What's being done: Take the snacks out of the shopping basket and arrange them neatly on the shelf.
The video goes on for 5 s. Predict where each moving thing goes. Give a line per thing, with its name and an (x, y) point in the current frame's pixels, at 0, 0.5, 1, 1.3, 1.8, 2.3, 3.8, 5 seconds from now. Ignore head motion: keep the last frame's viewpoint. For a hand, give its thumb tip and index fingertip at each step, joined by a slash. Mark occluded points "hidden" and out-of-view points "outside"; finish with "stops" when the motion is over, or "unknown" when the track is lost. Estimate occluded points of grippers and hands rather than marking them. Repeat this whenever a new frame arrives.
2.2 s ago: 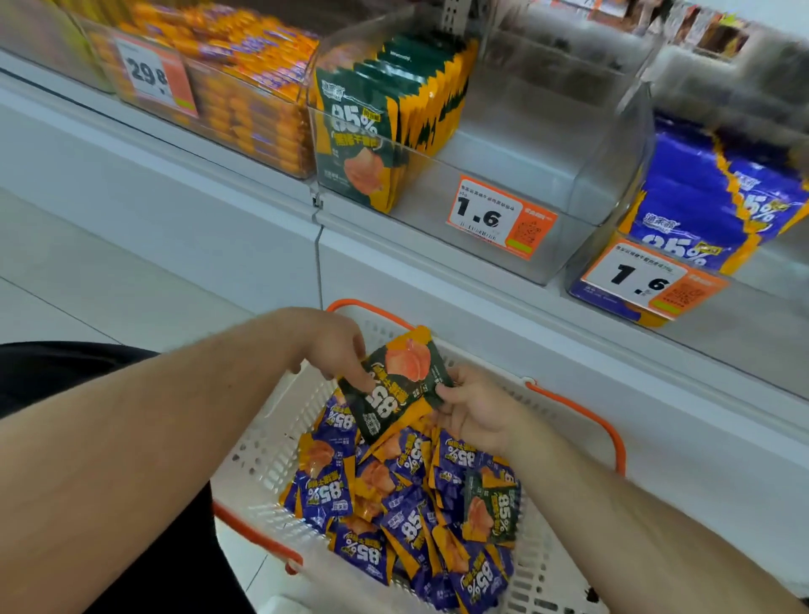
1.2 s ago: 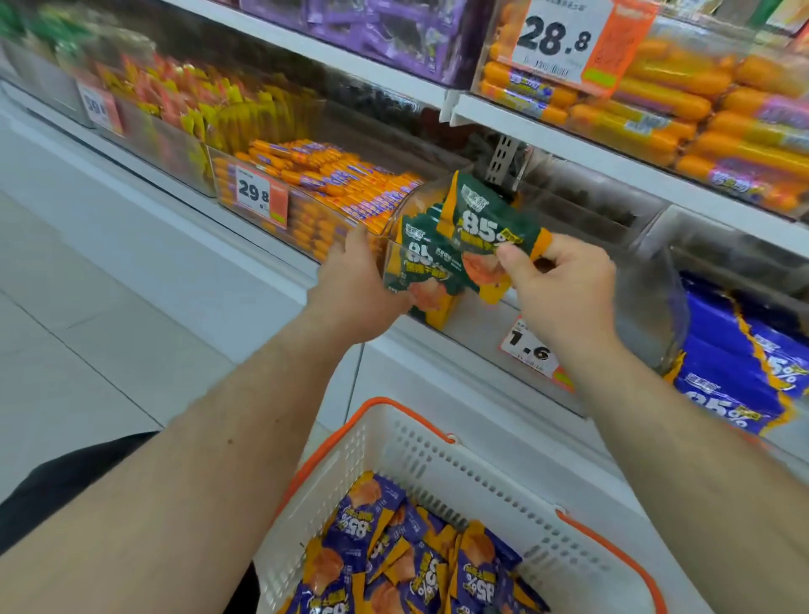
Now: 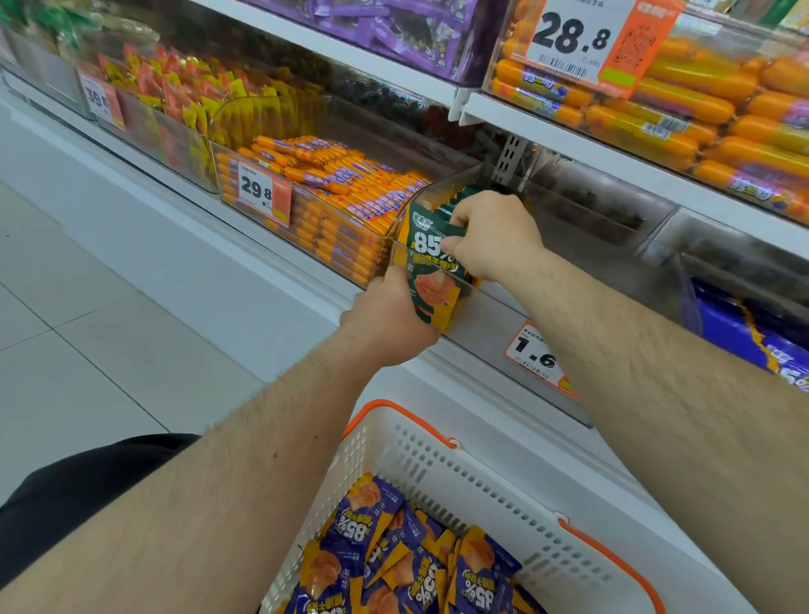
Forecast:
green snack packet: outside outside outside outside outside outside outside (491, 459)
left hand: (441, 330)/(408, 274) (451, 348)/(429, 291) (434, 245)/(374, 203) (415, 201)/(405, 198) (414, 201)/(412, 218) (404, 201)/(414, 217) (473, 529)/(455, 521) (466, 457)/(447, 439)
right hand: (438, 237)/(448, 234) (448, 245)/(456, 247) (509, 197)/(451, 250) (518, 193)/(449, 232) (508, 212)/(445, 230) (540, 205)/(491, 218) (487, 605)/(502, 603) (501, 496)/(490, 471)

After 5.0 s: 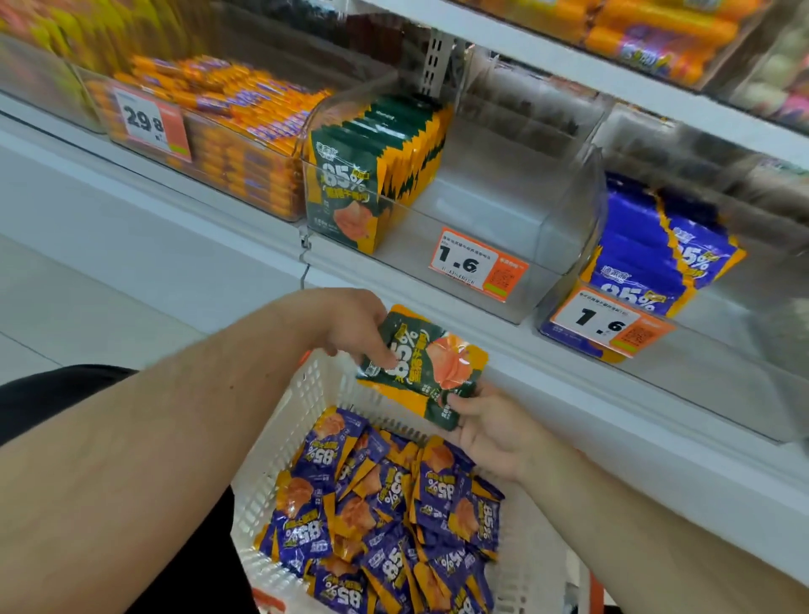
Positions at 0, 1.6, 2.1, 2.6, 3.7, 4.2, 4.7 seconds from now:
green snack packet: (423, 365) hidden hidden (472, 157) stops
left hand: (398, 365)/(380, 353) (393, 184)/(340, 110) (395, 184)/(341, 107) (404, 182)/(343, 103) (426, 447)/(425, 425) (423, 445)/(420, 426) (502, 473)/(530, 392)

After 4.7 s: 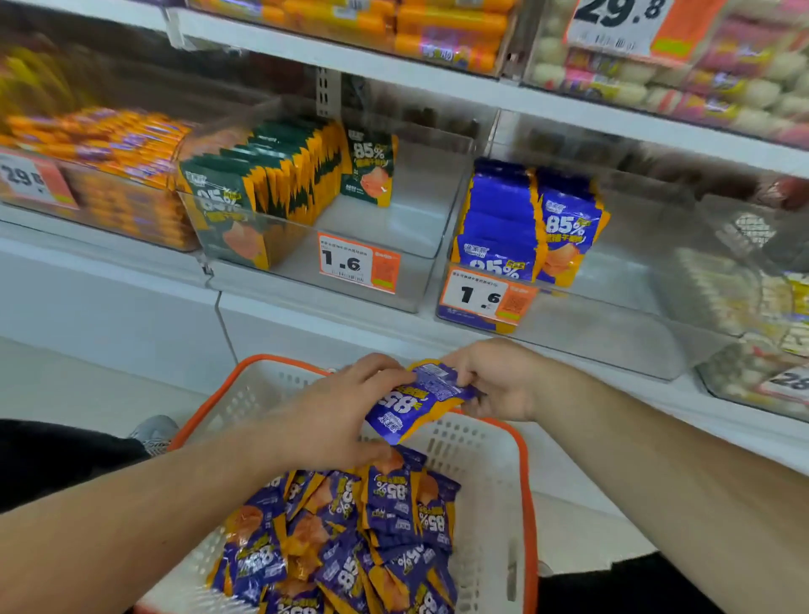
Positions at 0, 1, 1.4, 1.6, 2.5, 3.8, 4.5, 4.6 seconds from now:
purple snack packet: (417, 400) (647, 218) (566, 238) stops
purple snack packet: (389, 487) (389, 487) (389, 487) (389, 487) (389, 487) (389, 479) (463, 363) (482, 351)
left hand: (396, 452)/(419, 371) (522, 282)/(464, 179) (523, 278)/(469, 182) (522, 278)/(470, 181) (526, 277)/(474, 181) (360, 448)/(364, 427) (439, 392)/(444, 400) (465, 382)/(472, 387)
right hand: (465, 388)/(437, 379) (672, 225)/(673, 222) (580, 245)/(584, 247) (568, 239)/(579, 244) (610, 228)/(614, 217) (383, 495)/(379, 500) (500, 315)/(503, 348) (513, 320)/(526, 334)

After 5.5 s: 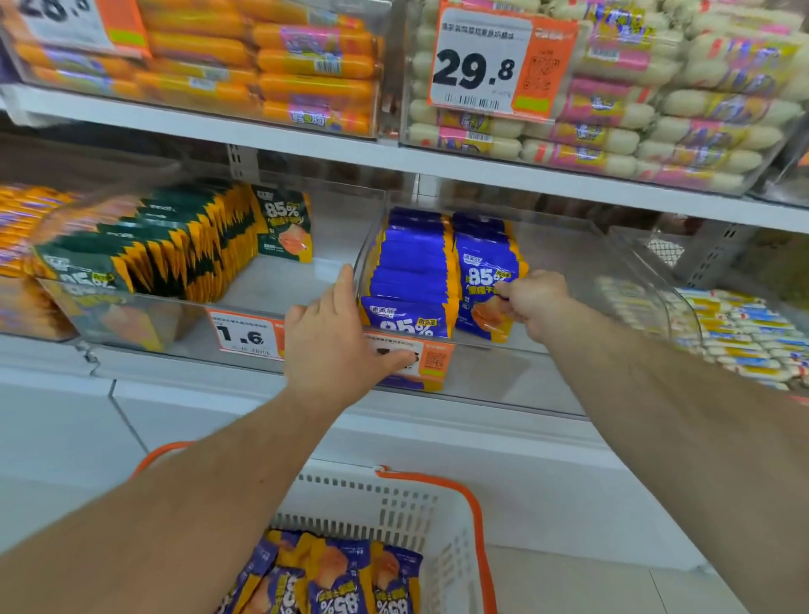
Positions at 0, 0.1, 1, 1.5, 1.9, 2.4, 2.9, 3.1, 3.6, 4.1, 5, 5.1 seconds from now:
purple snack packet: (489, 291) (486, 288) (473, 265) (478, 288) (478, 288) (478, 288) (478, 288) (478, 288) (478, 288) hidden hidden hidden
purple snack packet: (339, 580) (339, 580) (339, 580) (339, 580) (334, 582) (351, 522) (397, 431) (438, 379) (521, 282) (486, 290) stops
left hand: (418, 352)/(347, 264) (416, 350)/(346, 262) (364, 371)/(340, 304) (285, 543)/(294, 520) (282, 548)/(291, 523) (318, 573)/(324, 501) (391, 436)/(390, 406) (435, 383)/(422, 338) (407, 350)/(343, 273) (405, 346)/(347, 272) (350, 410)/(325, 329) (327, 455)/(326, 389)
right hand: (490, 287)/(509, 289) (484, 287)/(505, 290) (457, 280)/(453, 267) (343, 589)/(351, 556) outside/(336, 589) (371, 487)/(358, 509) (429, 381)/(445, 407) (456, 382)/(458, 378) (515, 302)/(555, 297) (485, 292)/(507, 297) (408, 314)/(406, 320) (362, 366)/(361, 370)

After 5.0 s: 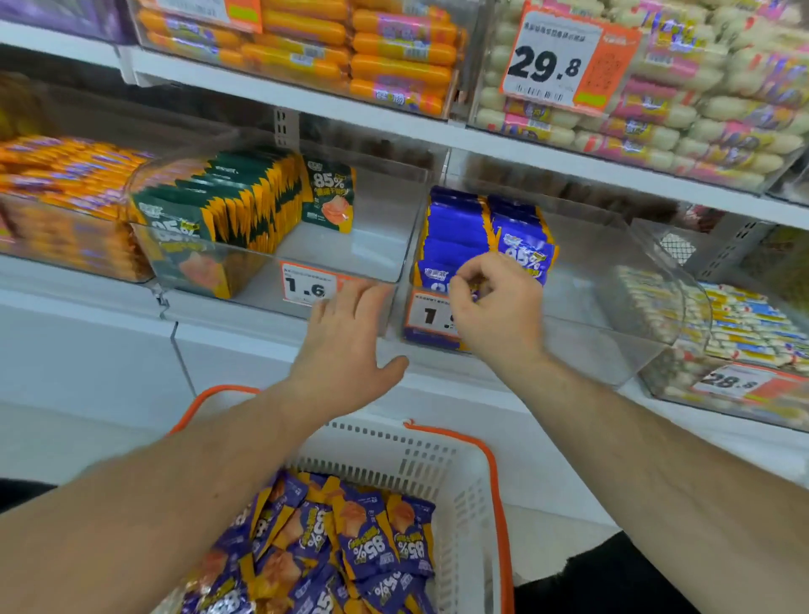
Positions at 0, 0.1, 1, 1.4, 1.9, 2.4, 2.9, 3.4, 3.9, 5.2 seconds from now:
purple snack packet: (363, 534) (363, 534) (355, 516) (367, 465) (418, 394) (565, 269) (531, 271) (517, 272) stops
purple snack packet: hidden hidden hidden (359, 543) (359, 543) (359, 543) (359, 543) (359, 543) (359, 543) (336, 567)
left hand: (403, 358)/(385, 287) (381, 395)/(380, 341) (329, 504)/(314, 489) (371, 513)/(366, 424) (403, 391)/(400, 363) (463, 313)/(402, 218) (434, 312)/(403, 257) (437, 309)/(404, 254) (439, 313)/(404, 256) (317, 501)/(305, 484)
right hand: (462, 278)/(460, 283) (416, 321)/(415, 325) (357, 560)/(356, 571) (381, 443)/(372, 455) (455, 353)/(462, 375) (577, 284)/(578, 274) (538, 275)/(553, 275) (518, 275)/(537, 279) (532, 280)/(545, 278) outside/(338, 560)

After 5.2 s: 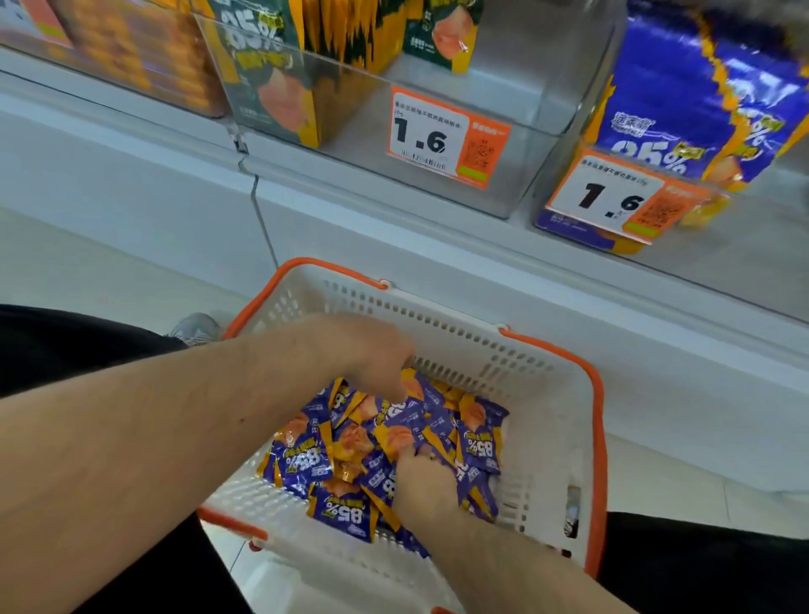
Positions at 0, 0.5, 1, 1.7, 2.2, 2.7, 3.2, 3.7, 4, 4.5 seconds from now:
purple snack packet: (411, 446) (449, 402) (577, 291) (797, 138) (709, 156) (749, 136) (748, 156) stops
purple snack packet: hidden (446, 471) (446, 471) (446, 471) (446, 471) (446, 471) (446, 471) (435, 450) (438, 426) (411, 452)
left hand: (409, 393)/(394, 372) (423, 444)/(433, 353) (574, 292)/(573, 272) (606, 200)/(568, 64) (607, 194)/(571, 59) (600, 208)/(578, 75) (422, 333)/(431, 293) (408, 382)/(410, 356) (412, 387)/(410, 369) (407, 394)/(405, 369)
right hand: (412, 489)/(412, 439) (477, 386)/(472, 377) (705, 204)/(667, 252) outside (738, 140)/(768, 154) outside (471, 330)/(468, 335) (414, 464)/(479, 431) (401, 474)/(429, 457) (399, 466)/(412, 424)

